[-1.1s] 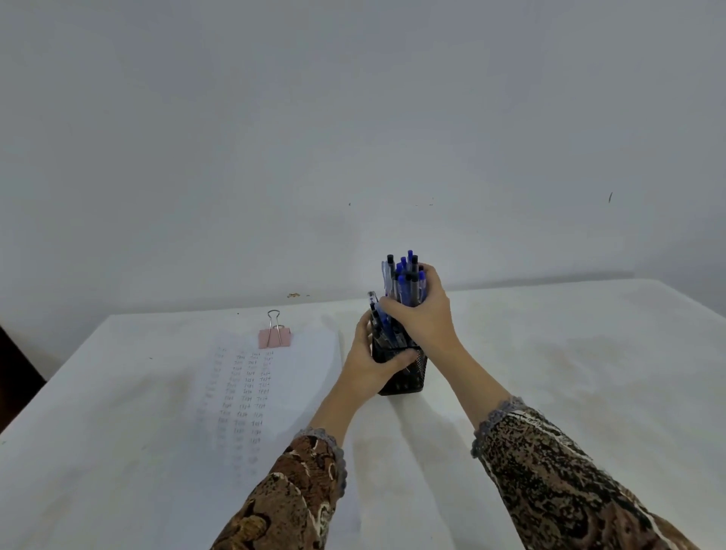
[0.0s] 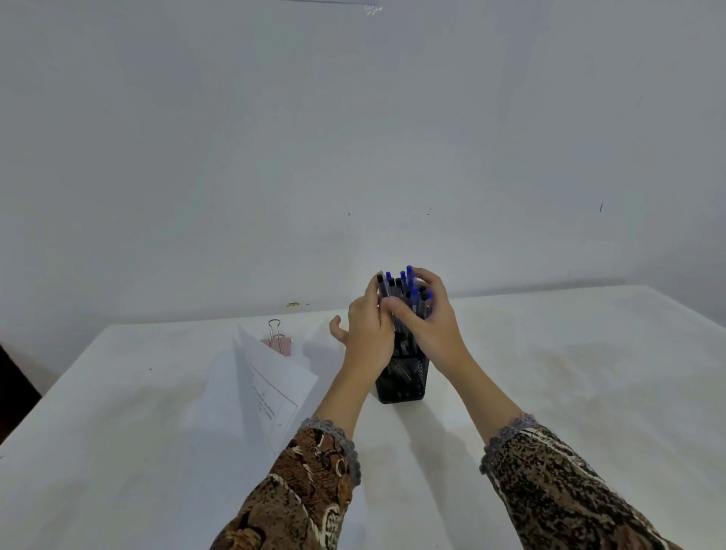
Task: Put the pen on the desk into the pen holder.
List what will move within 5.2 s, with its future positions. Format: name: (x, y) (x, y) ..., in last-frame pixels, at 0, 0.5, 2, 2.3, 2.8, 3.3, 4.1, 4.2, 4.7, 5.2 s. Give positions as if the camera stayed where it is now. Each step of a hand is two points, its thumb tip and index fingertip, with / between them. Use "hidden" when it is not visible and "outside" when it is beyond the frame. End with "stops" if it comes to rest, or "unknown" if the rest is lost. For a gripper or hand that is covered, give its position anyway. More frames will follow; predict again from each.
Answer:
bunch of blue and black pens: (404, 304) (404, 309) (399, 321) (403, 323) (398, 325) (397, 326) (398, 327) (399, 328) (401, 328) (394, 326)
left hand: (377, 295)/(386, 275) (384, 289)/(389, 261) (388, 327)/(379, 293) (397, 324)/(388, 288) (391, 328)/(388, 301) (390, 320)/(380, 298) (384, 310)/(376, 289) (388, 313)/(375, 294) (390, 319)/(377, 300) (372, 336)/(385, 329)
right hand: (388, 298)/(407, 265) (394, 284)/(403, 284) (385, 301)/(381, 297) (390, 305)/(384, 285) (378, 305)/(373, 297) (396, 295)/(384, 291) (409, 297)/(396, 286) (414, 300)/(405, 285) (417, 299)/(403, 287) (419, 332)/(388, 331)

